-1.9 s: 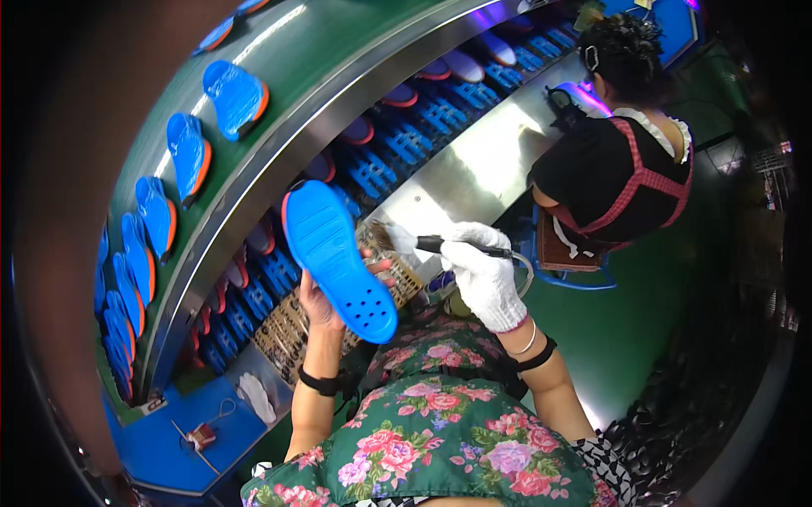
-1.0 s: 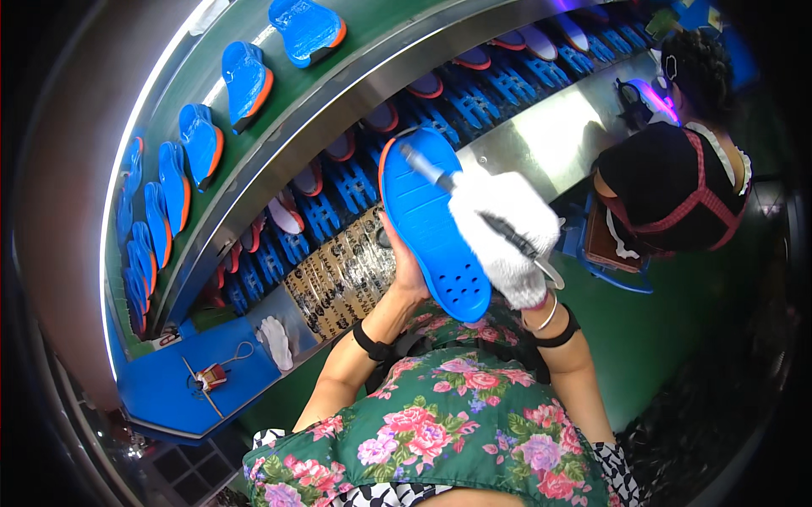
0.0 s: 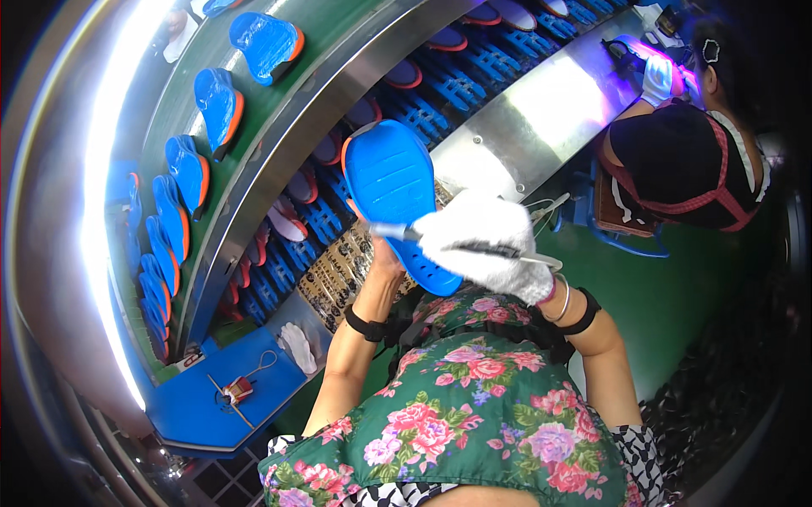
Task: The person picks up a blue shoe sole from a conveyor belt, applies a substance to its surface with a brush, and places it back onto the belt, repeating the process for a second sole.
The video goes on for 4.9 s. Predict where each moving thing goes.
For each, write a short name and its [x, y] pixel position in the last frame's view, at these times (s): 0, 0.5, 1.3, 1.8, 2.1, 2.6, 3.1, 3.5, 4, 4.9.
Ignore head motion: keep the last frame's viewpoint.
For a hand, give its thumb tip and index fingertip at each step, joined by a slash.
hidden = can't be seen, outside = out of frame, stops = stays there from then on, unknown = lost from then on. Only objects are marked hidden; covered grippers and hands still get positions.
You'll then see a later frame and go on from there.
blue shoe sole with orange trim: [400, 207] [387, 193] [379, 182] [432, 189] [451, 192] [460, 203] [446, 195] [459, 190] [452, 193] [423, 145]
black-handled glue brush with tube: [419, 236] [422, 235] [441, 277] [449, 277] [456, 277] [492, 213] [481, 210] [487, 164] [480, 171] [466, 210]
left hand: [343, 214]/[413, 189] [328, 198]/[422, 200] [318, 199]/[400, 161] [361, 168]/[456, 180] [405, 155]/[461, 178] [443, 187]/[469, 183] [386, 215]/[455, 186] [397, 199]/[481, 175] [401, 207]/[474, 180] [382, 165]/[456, 134]
right hand: [440, 256]/[430, 238] [438, 264]/[426, 252] [455, 285]/[452, 277] [462, 303]/[450, 296] [472, 297]/[465, 290] [507, 223]/[506, 209] [497, 232]/[499, 223] [509, 206]/[504, 187] [501, 207]/[497, 185] [484, 238]/[480, 223]

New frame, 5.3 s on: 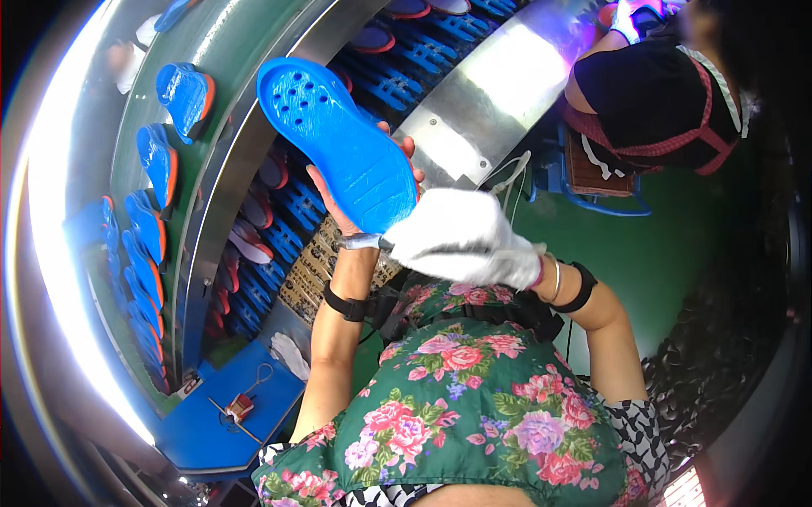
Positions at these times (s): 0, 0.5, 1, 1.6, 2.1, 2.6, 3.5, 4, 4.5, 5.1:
blue shoe sole with orange trim: [340, 146] [360, 131] [393, 132] [400, 128] [394, 145] [225, 66] [211, 72] [204, 75] stops
blue shoe sole with orange trim: hidden hidden hidden hidden hidden hidden hidden [236, 28] [314, 184] [367, 228]
black-handled glue brush with tube: [387, 243] [393, 236] [399, 256] [411, 233] [420, 147] [455, 163] [465, 160] [456, 170] [445, 176] [339, 226]
left hand: [299, 169]/[382, 119] [308, 154]/[400, 125] [333, 136]/[422, 129] [348, 134]/[430, 125] [354, 150]/[420, 137] [196, 108]/[237, 51] outside [220, 39]/[225, 31] [312, 227]/[327, 151] [304, 231]/[364, 192]
right hand: [413, 253]/[401, 240] [416, 257]/[406, 250] [426, 281]/[410, 277] [436, 254]/[432, 245] [445, 171]/[440, 158] [472, 171]/[471, 162] [476, 167]/[475, 156] [470, 174]/[463, 165] [462, 179]/[456, 166] [371, 232]/[365, 228]

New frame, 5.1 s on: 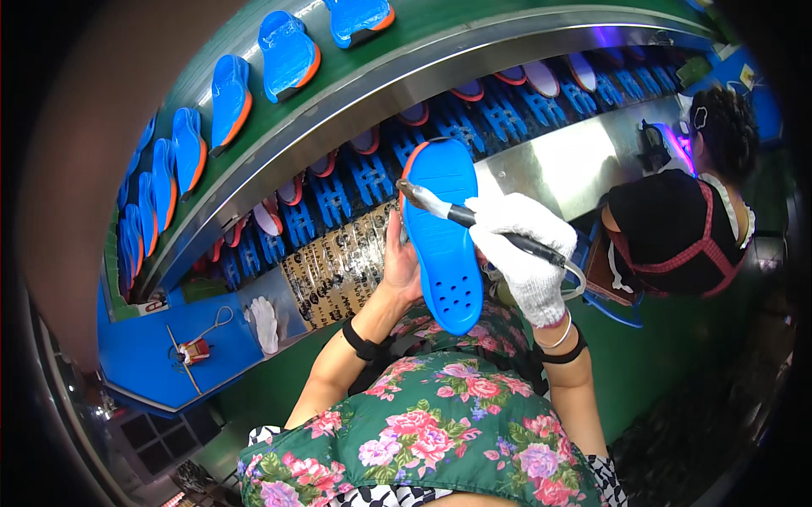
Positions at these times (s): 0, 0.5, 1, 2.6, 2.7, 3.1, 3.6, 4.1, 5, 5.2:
blue shoe sole with orange trim: [443, 234] [452, 233] [429, 213] [415, 177] [418, 175] [450, 180] [465, 191] [478, 203] [478, 190] [478, 181]
black-handled glue brush with tube: [459, 214] [453, 194] [441, 203] [457, 270] [460, 263] [468, 248] [511, 222] [509, 213] [507, 181] [522, 163]
left hand: [382, 210]/[453, 202] [392, 203]/[457, 195] [373, 191]/[434, 174] [361, 153]/[441, 151] [364, 150]/[445, 151] [404, 133]/[478, 170] [430, 151]/[484, 172] [429, 185]/[479, 191] [443, 194]/[491, 193] [449, 182]/[498, 180]
right hand: [484, 232]/[486, 225] [460, 241]/[452, 223] [464, 230]/[459, 206] [473, 290]/[471, 278] [474, 283]/[472, 270] [478, 280]/[475, 268] [520, 235]/[519, 226] [520, 230]/[521, 220] [525, 210]/[523, 187] [528, 205]/[529, 183]

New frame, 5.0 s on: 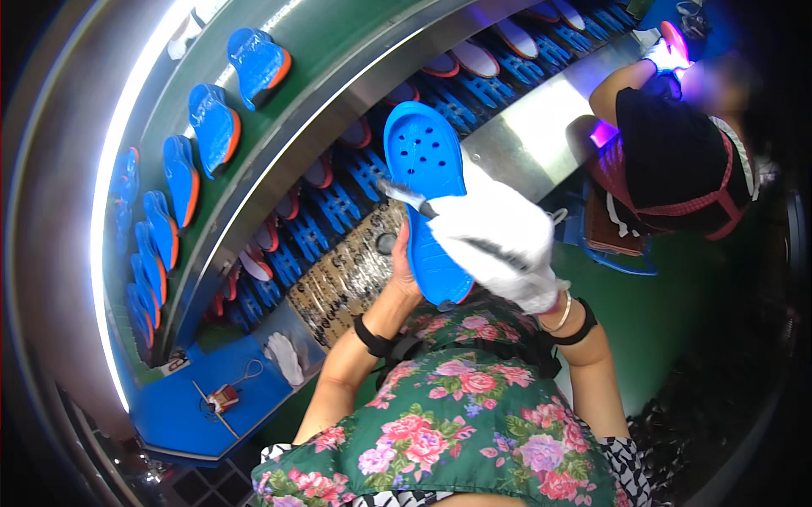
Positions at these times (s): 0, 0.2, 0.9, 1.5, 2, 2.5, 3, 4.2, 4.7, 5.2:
blue shoe sole with orange trim: [429, 203] [425, 194] [401, 149] [419, 139] [443, 154] [448, 148] [437, 163] [259, 53] stops
blue shoe sole with orange trim: hidden hidden hidden hidden hidden hidden hidden hidden [327, 10] [406, 234]
black-handled glue brush with tube: [429, 209] [446, 179] [430, 221] [441, 245] [436, 285] [444, 242] [466, 181] [490, 205] [498, 217] [498, 217]
left hand: [392, 218]/[446, 201] [391, 207]/[449, 185] [358, 167]/[439, 143] [363, 157]/[447, 143] [384, 168]/[471, 172] [385, 158]/[470, 160] [387, 167]/[455, 164] outside [297, 30]/[291, 22] [395, 252]/[423, 217]
right hand: [461, 233]/[446, 214] [465, 224]/[456, 203] [449, 249]/[443, 234] [454, 269]/[449, 255] [458, 298]/[451, 288] [461, 260]/[460, 251] [487, 209]/[482, 197] [505, 213]/[504, 201] [512, 224]/[510, 216] [518, 228]/[516, 212]

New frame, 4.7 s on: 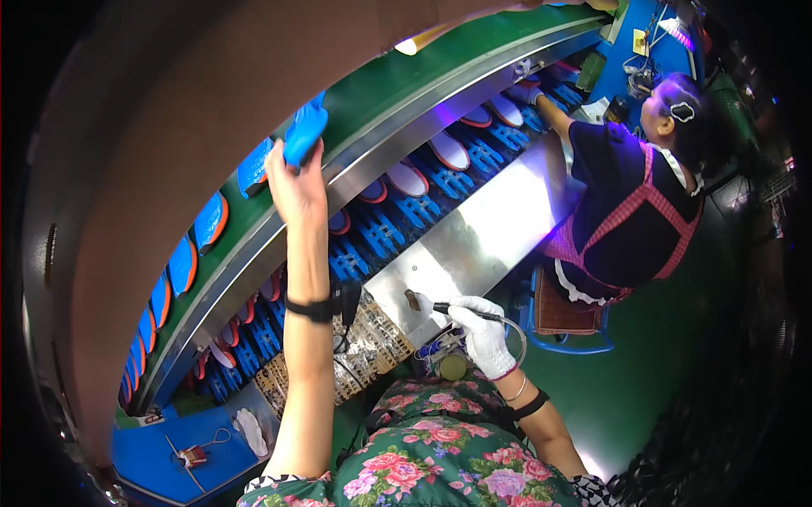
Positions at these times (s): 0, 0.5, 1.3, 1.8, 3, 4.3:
blue shoe sole with orange trim: [304, 129] [362, 324] [366, 315] [371, 318] [330, 282] [399, 290]
black-handled glue brush with tube: [443, 307] [436, 301] [339, 323] [369, 288] [362, 339] [379, 352]
left hand: [282, 144]/[277, 135] [352, 338]/[377, 310] [317, 320]/[372, 294] [315, 309]/[373, 286] [285, 288]/[356, 273] [362, 249]/[403, 267]
right hand: [456, 312]/[454, 304] [455, 309]/[451, 295] [361, 349]/[344, 332] [385, 321]/[374, 308] [381, 357]/[373, 346] [395, 372]/[382, 366]

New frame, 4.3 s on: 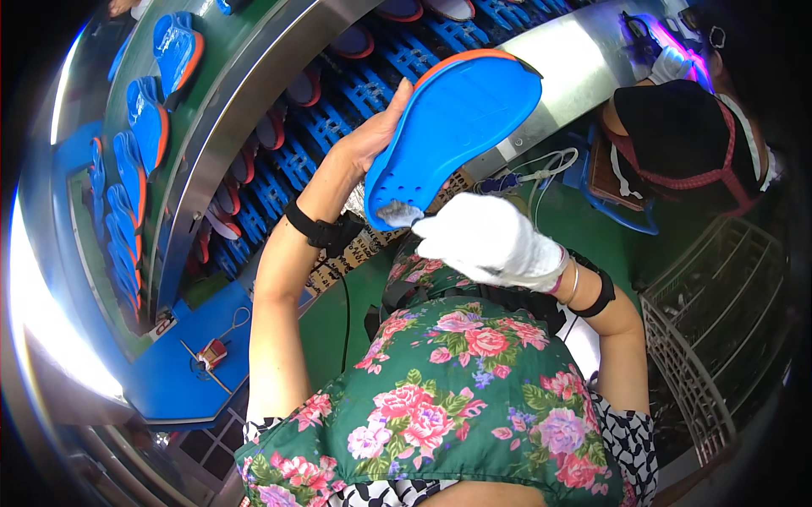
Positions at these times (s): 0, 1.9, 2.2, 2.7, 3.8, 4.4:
blue shoe sole with orange trim: [444, 133] [454, 124] [458, 130] [443, 109] [411, 68] [439, 65]
black-handled glue brush with tube: [425, 224] [500, 135] [498, 93] [471, 135] [472, 150] [475, 186]
left hand: [399, 80]/[448, 104] [407, 128]/[478, 112] [423, 146]/[469, 132] [422, 126]/[478, 109] [358, 78]/[465, 59] [375, 67]/[480, 71]
right hand: [443, 251]/[429, 246] [516, 176]/[517, 158] [507, 164]/[495, 131] [494, 178]/[493, 156] [483, 193]/[484, 176] [487, 205]/[488, 188]

